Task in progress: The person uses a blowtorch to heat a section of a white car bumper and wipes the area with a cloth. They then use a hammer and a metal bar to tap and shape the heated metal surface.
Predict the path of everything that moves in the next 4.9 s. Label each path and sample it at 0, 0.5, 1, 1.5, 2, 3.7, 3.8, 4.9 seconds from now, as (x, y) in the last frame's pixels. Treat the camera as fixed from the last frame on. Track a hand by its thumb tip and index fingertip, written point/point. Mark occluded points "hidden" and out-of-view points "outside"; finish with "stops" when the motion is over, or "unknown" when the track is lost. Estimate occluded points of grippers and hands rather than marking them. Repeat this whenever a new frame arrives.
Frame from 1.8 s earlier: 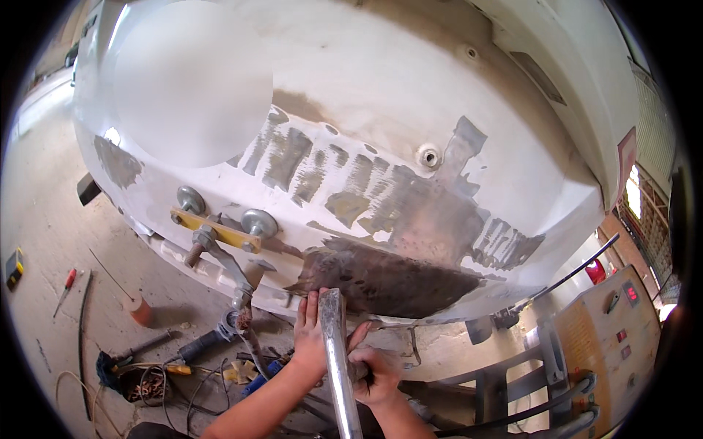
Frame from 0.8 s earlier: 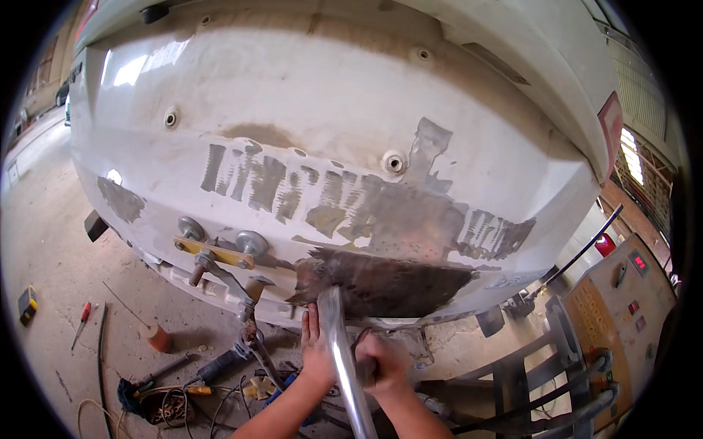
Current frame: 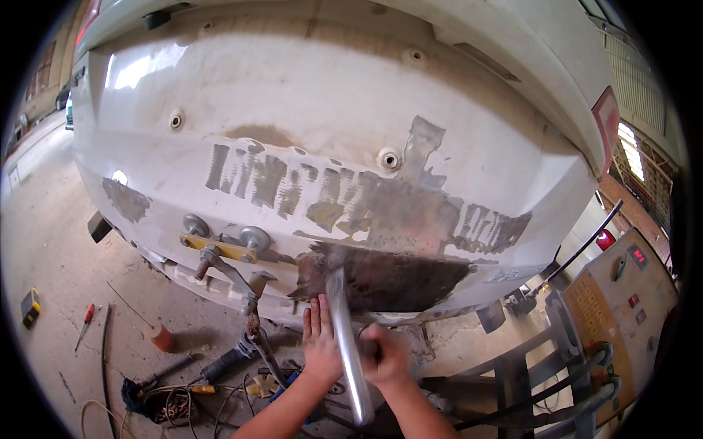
steel body hammer with dark handle: (349, 349) (372, 375) (321, 379) (320, 384) (314, 381) (361, 402) (360, 405) (387, 389)
left hand: (355, 333)/(338, 305) (370, 314)/(324, 280) (367, 333)/(327, 302) (367, 338)/(334, 306) (369, 337)/(335, 307) (395, 325)/(384, 294) (399, 324)/(394, 292) (388, 306)/(429, 288)
right hand: (348, 353)/(364, 345) (367, 373)/(384, 363) (330, 379)/(355, 357) (331, 380)/(356, 356) (328, 380)/(352, 356) (378, 408)/(399, 379) (380, 411)/(399, 380) (391, 401)/(398, 367)

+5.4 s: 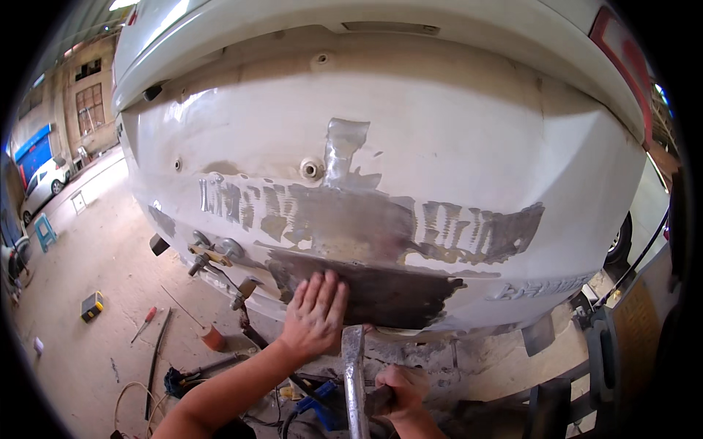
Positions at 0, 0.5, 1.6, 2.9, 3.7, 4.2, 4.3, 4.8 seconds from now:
steel body hammer with dark handle: (357, 397) (343, 389) (343, 379) (284, 399) (300, 406) (291, 409) (291, 410) (288, 415)
left hand: (361, 325)/(333, 280) (369, 334)/(330, 294) (360, 349)/(331, 311) (285, 411)/(293, 413) outside/(305, 435) outside/(295, 436) outside outside
right hand: (355, 409)/(380, 385) (338, 396)/(365, 377) (336, 389)/(365, 368) (361, 297)/(372, 311) (367, 325)/(349, 287) (310, 306)/(297, 259) (314, 315)/(301, 274) (318, 327)/(301, 293)

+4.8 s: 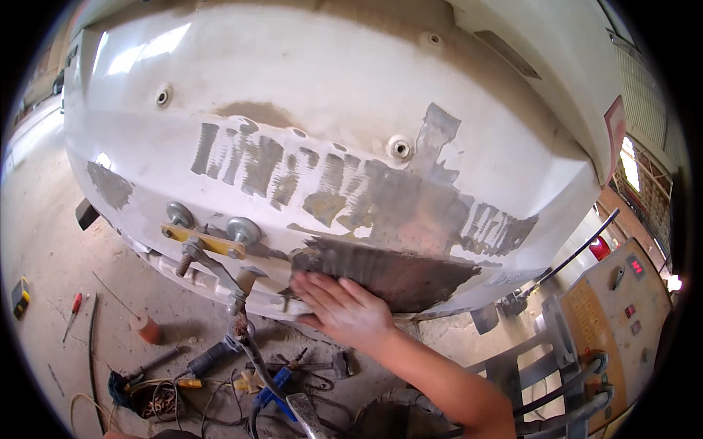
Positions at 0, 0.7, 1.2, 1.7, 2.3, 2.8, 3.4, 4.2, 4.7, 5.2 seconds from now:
steel body hammer with dark handle: (311, 424) (318, 428) (315, 426) (338, 427) (333, 431) (320, 428) (326, 424) (326, 430) (328, 428) (334, 430)
right hand: (306, 317)/(296, 281) (323, 319)/(331, 278) (315, 332)/(327, 303) (326, 316)/(300, 294) (327, 318)/(313, 285) (353, 318)/(371, 279) (324, 331)/(346, 295) (328, 317)/(368, 278) (302, 322)/(320, 289) (300, 318)/(322, 280)

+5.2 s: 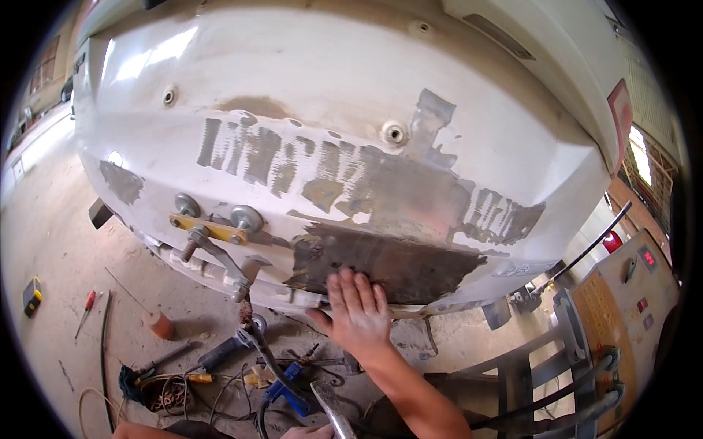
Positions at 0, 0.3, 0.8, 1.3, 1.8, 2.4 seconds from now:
steel body hammer with dark handle: (337, 421) (340, 424) (330, 424) (112, 350) outside hidden
left hand: outside outside outside/(340, 438) (119, 355)/(120, 357) outside (182, 419)/(182, 423)
right hand: (309, 309)/(330, 271) (317, 327)/(345, 285) (313, 344)/(339, 291) outside/(248, 416) (298, 419)/(309, 392) (293, 402)/(299, 383)

